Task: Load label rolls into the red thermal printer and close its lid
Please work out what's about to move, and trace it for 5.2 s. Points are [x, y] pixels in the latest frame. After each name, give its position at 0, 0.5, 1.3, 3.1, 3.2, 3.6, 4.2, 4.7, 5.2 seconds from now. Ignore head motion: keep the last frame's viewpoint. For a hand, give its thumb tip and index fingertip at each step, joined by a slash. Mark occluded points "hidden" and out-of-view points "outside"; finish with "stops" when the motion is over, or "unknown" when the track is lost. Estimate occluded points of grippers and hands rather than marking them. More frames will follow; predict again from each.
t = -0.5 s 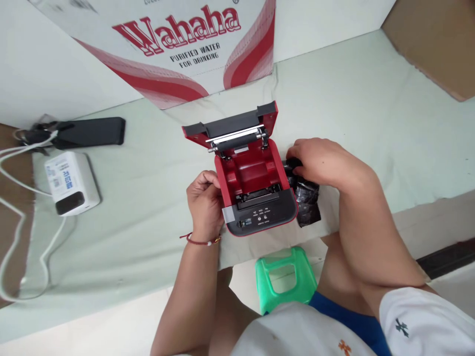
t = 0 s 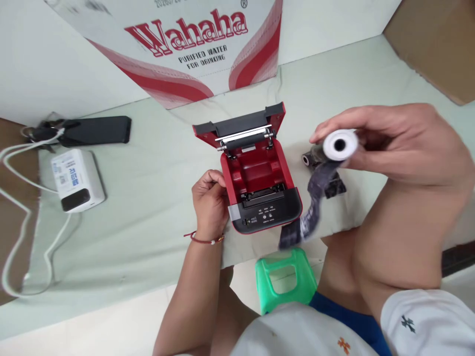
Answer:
red and black thermal printer: [258, 180] [253, 180] [249, 184] [257, 181] stops
black roll with long tail: [341, 145] [257, 176] [267, 217] [267, 217] [267, 217] [267, 217] [255, 176] [257, 175] [309, 142]
left hand: [233, 180]/[222, 185] [233, 181]/[223, 186] [190, 173]/[188, 144] [241, 209]/[204, 149] [241, 208]/[206, 151] [242, 207]/[219, 155] [240, 203]/[220, 156] [237, 205]/[219, 157] [235, 202]/[217, 156]
right hand: [329, 155]/[306, 139] [269, 176]/[251, 175] [279, 149]/[259, 151] unknown

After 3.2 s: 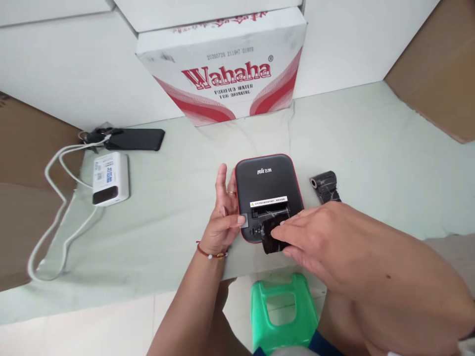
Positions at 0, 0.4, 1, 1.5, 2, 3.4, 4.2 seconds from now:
black roll with short tail: [324, 182] [324, 182] [324, 182] [324, 182] [324, 182] [265, 190] [266, 189]
black roll with long tail: [273, 229] [273, 229] [265, 190] [267, 189] [314, 164] hidden [301, 178]
left hand: [250, 218]/[225, 164] [251, 216]/[236, 168] [249, 212]/[236, 169] [246, 214]/[236, 170] [245, 211]/[234, 169] [247, 212]/[236, 170] [271, 235]/[259, 211]
right hand: [295, 242]/[288, 253] [279, 194]/[271, 198] [282, 184]/[274, 192] [273, 192]/[259, 187] [319, 167]/[306, 161] [276, 187]/[264, 184] [296, 216]/[281, 230]

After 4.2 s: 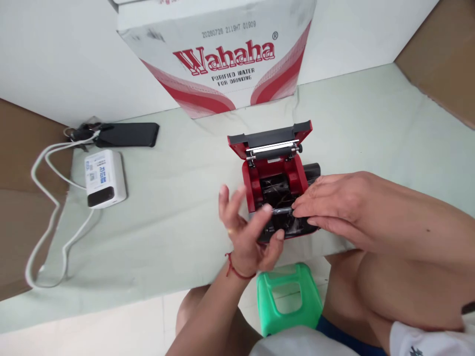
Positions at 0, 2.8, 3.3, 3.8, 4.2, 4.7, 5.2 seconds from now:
black roll with short tail: [275, 186] [278, 222] [274, 189] [276, 187] [311, 168] [339, 174] [344, 171]
black roll with long tail: [312, 171] [312, 171] [312, 171] [312, 171] [312, 171] [312, 171] [338, 203]
left hand: [281, 233]/[270, 210] [257, 218]/[225, 167] [258, 220]/[244, 171] [259, 222]/[245, 173] [256, 217]/[242, 169] stops

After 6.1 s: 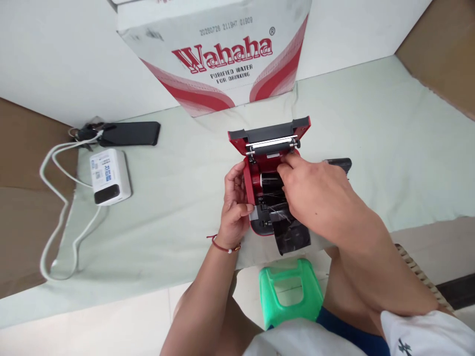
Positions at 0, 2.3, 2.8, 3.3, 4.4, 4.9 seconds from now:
black roll with short tail: [339, 165] [339, 165] [339, 165] [339, 165] [336, 168] [360, 195]
black roll with long tail: [273, 181] [280, 219] [271, 178] [271, 180] [313, 168] [313, 168]
left hand: [256, 209]/[242, 165] [259, 215]/[228, 157] [258, 214]/[240, 163] [259, 214]/[247, 167] [250, 198]/[244, 201] [253, 194]/[243, 199]

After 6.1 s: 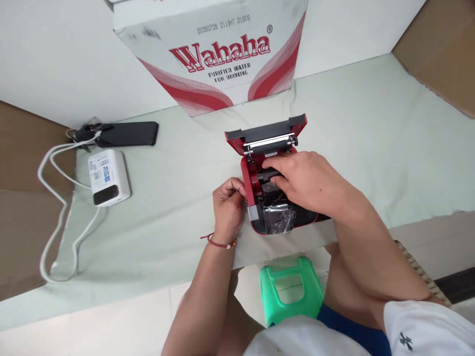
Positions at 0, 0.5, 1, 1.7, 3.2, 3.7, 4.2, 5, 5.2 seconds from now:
red and black thermal printer: [273, 180] [275, 180] [278, 180] [279, 183] [279, 188] [275, 186] [274, 179] stops
black roll with short tail: [270, 179] [273, 179] [274, 183] [281, 212] [281, 212] [281, 212] [272, 181] [321, 172] [341, 162]
left hand: [249, 194]/[244, 196] [243, 187]/[240, 185] [207, 168]/[217, 139] [256, 198]/[215, 142] [260, 214]/[242, 158] [262, 214]/[233, 156] [257, 211]/[239, 158] [238, 190]/[233, 193] [244, 192]/[240, 194]
right hand: [279, 175]/[263, 172] [295, 199]/[276, 204] [316, 230]/[293, 239] unknown

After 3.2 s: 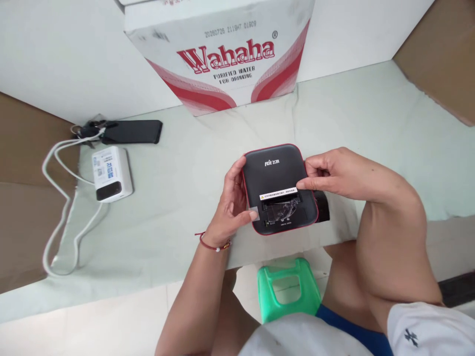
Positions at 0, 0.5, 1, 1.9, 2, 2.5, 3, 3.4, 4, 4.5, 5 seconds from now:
red and black thermal printer: [280, 189] [276, 186] [276, 180] [276, 181] [277, 182] [277, 182] [274, 178] [272, 179] [274, 180] [277, 187] [279, 185]
black roll with short tail: [282, 211] [282, 211] [273, 182] [321, 174] [340, 165] [336, 197] stops
black roll with long tail: [322, 204] [322, 204] [322, 204] [322, 204] [322, 204] [313, 168] [292, 175] [272, 183] [271, 184] [292, 217] [292, 217]
left hand: [261, 214]/[245, 159] [262, 214]/[236, 157] [258, 211]/[241, 159] [239, 190]/[234, 193] [245, 192]/[241, 194] [249, 188]/[245, 192] [248, 190]/[245, 192] [248, 191]/[245, 192] [230, 171]/[226, 159] [182, 167]/[235, 158] [251, 189]/[243, 165]
right hand: [297, 185]/[323, 184] [300, 222]/[282, 234] [283, 175]/[273, 183] [323, 180]/[312, 176] [340, 168]/[335, 168] [319, 172]/[306, 168] unknown

